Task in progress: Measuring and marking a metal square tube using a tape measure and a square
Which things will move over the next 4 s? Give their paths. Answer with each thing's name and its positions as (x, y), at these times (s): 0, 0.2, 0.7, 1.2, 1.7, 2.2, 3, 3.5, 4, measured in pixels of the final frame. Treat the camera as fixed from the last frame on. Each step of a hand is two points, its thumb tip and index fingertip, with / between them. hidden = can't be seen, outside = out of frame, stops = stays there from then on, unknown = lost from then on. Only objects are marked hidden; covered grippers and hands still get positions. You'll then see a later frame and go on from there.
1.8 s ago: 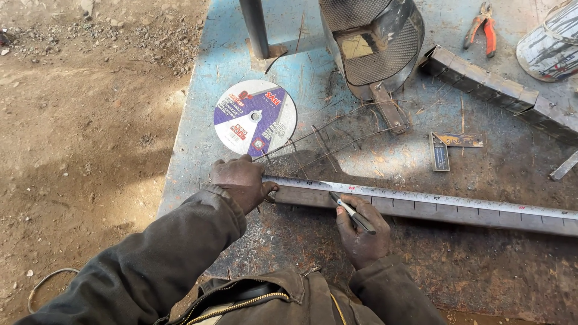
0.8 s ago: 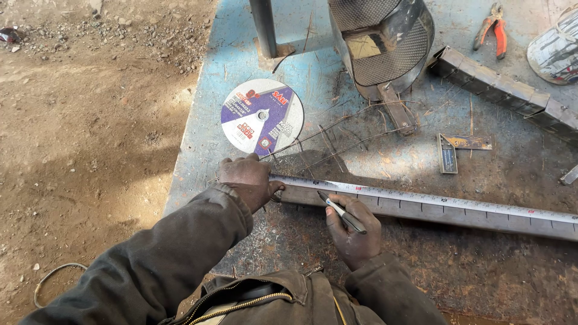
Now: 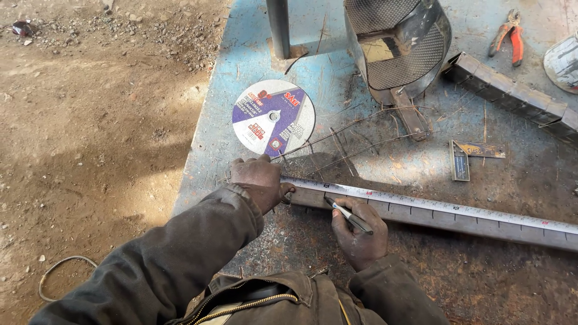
black and white marker pen: (350, 217) (349, 217) (328, 209) (325, 208) (328, 211) (397, 247) outside outside outside
green tape measure: (423, 204) (420, 204) (416, 201) (414, 201) (414, 201) (452, 206) outside hidden hidden
left hand: (294, 189)/(277, 176) (294, 188)/(277, 175) (293, 187)/(277, 175) (294, 187)/(278, 175) (293, 186)/(278, 175) (292, 187)/(282, 179) (379, 236)/(370, 195) (390, 269)/(376, 214) (357, 252)/(347, 228)
right hand: (338, 212)/(336, 204) (338, 213)/(338, 205) (316, 206)/(314, 196) (314, 205)/(313, 194) (316, 209)/(314, 200) (383, 241)/(384, 229) outside outside outside

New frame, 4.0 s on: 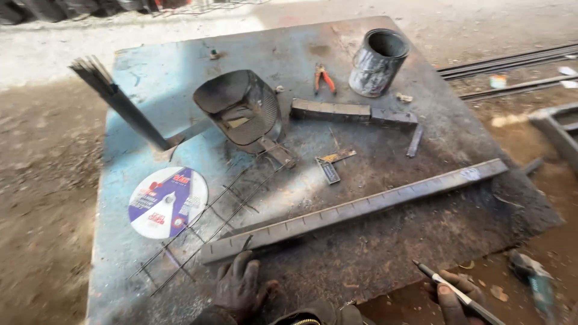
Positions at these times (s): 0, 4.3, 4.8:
black and white marker pen: (459, 294) (558, 225) outside
small try square with yellow blade: (332, 162) (332, 162) (345, 162)
left hand: (276, 280)/(259, 263) (407, 138)/(401, 138) (367, 166)/(344, 176)
right hand: (446, 284)/(445, 272) (551, 221)/(542, 215) outside/(575, 201)

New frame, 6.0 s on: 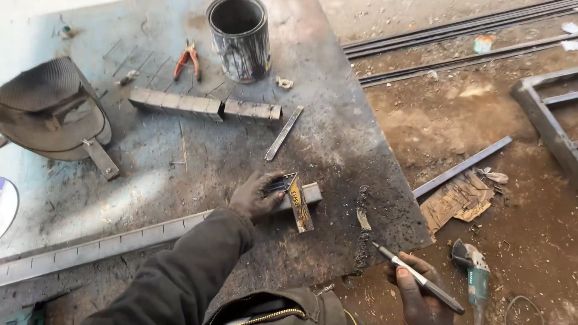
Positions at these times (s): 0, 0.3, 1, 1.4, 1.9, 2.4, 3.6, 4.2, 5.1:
black and white marker pen: (419, 278) (392, 257) (343, 208) (322, 193) (317, 191) (324, 204) (313, 187) (330, 214) (303, 199)
small try square with yellow blade: (294, 194) (291, 190) (289, 185) (286, 185) (285, 186) (285, 187) (280, 186) (267, 189) (265, 193)
left hand: (283, 192)/(285, 171) (279, 187)/(281, 171) (277, 188)/(277, 170) (276, 187)/(276, 169) (275, 187)/(276, 170) (274, 187)/(274, 171) (274, 186)/(274, 169) (259, 191)/(262, 174) (256, 193)/(257, 175)
right hand: (403, 267)/(401, 255) (378, 249)/(377, 240) (329, 207)/(331, 196) (315, 193)/(316, 185) (310, 192)/(310, 182) (316, 203)/(314, 200) (304, 188)/(305, 181) (320, 216)/(318, 209) (296, 202)/(295, 192)

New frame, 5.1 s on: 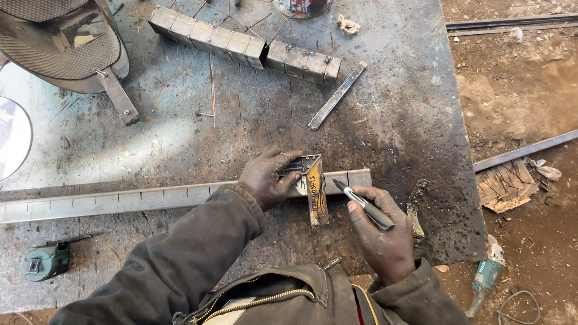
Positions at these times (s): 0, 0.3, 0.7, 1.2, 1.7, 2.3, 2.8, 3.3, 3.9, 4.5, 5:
black and white marker pen: (363, 204) (354, 196) (351, 214) (347, 204) (385, 230) (354, 231) (337, 212) (328, 199) (322, 213) (318, 209) (347, 248)
small try square with yellow blade: (312, 182) (312, 182) (312, 182) (311, 182) (284, 184) (290, 186) stops
left hand: (297, 175)/(300, 152) (299, 175)/(301, 152) (299, 174)/(301, 152) (298, 176)/(302, 151) (268, 180)/(273, 155) (275, 177)/(279, 152) stops
right hand: (353, 206)/(353, 192) (344, 198)/(343, 182) (342, 212)/(338, 204) (336, 205)/(332, 195) (371, 230)/(369, 219) (344, 233)/(342, 222) (328, 214)/(327, 201) (323, 205)/(324, 189) (315, 217)/(312, 205) (311, 214)/(307, 197) (342, 253)/(339, 239)

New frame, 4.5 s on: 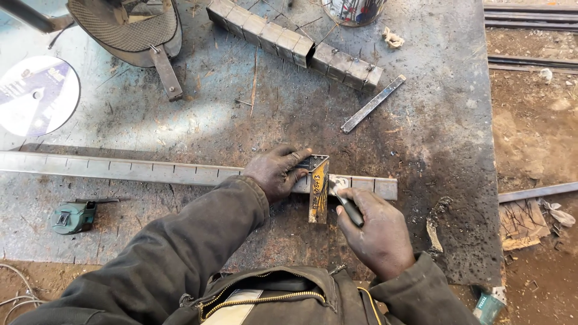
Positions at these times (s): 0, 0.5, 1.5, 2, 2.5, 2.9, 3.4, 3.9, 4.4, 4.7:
black and white marker pen: (349, 207) (373, 248) (344, 239) (343, 234) (353, 232) (334, 222) (343, 233) (338, 225) (334, 217) (333, 206)
small try square with yellow blade: (317, 181) (317, 184) (293, 181) (294, 181) (299, 177) (277, 179) (286, 183) (293, 182) stops
left hand: (304, 173)/(311, 151) (304, 175)/(313, 149) (281, 171)/(289, 148) (281, 170)/(288, 149) (282, 174)/(288, 149) (266, 173)/(275, 150) (276, 176)/(286, 156) (281, 171)/(288, 150) stops
right hand: (342, 210)/(339, 194) (368, 251)/(365, 238) (338, 245)/(339, 230) (337, 240)/(337, 225) (345, 239)/(346, 225) (330, 226)/(333, 211) (336, 237)/(340, 221) (332, 231)/(335, 216) (328, 223)/(330, 209) (326, 212)/(331, 199)

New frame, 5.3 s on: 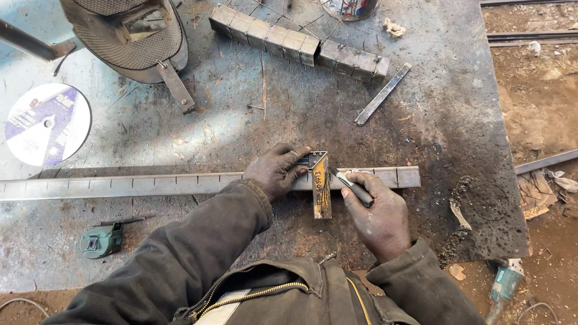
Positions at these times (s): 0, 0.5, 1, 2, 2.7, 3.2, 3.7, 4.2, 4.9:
black and white marker pen: (353, 187) (357, 197) (360, 221) (348, 224) (331, 199) (322, 203) (326, 203) (323, 210) (315, 206)
small try square with yellow blade: (318, 178) (317, 176) (318, 181) (297, 178) (298, 178) (297, 178) (282, 179) (275, 179) (275, 179)
left hand: (306, 168)/(311, 147) (306, 169)/(309, 148) (306, 170)/(309, 149) (284, 170)/(286, 148) (285, 169)/(288, 148) (284, 169)/(287, 150) (269, 172)/(276, 150) (262, 170)/(266, 151) (262, 171)/(265, 151)
right hand: (347, 188)/(348, 177) (351, 205)/(349, 196) (352, 221)/(350, 212) (342, 231)/(344, 219) (327, 205)/(329, 194) (318, 208)/(316, 197) (321, 210)/(322, 199) (318, 217)/(319, 204) (310, 213)/(311, 202)

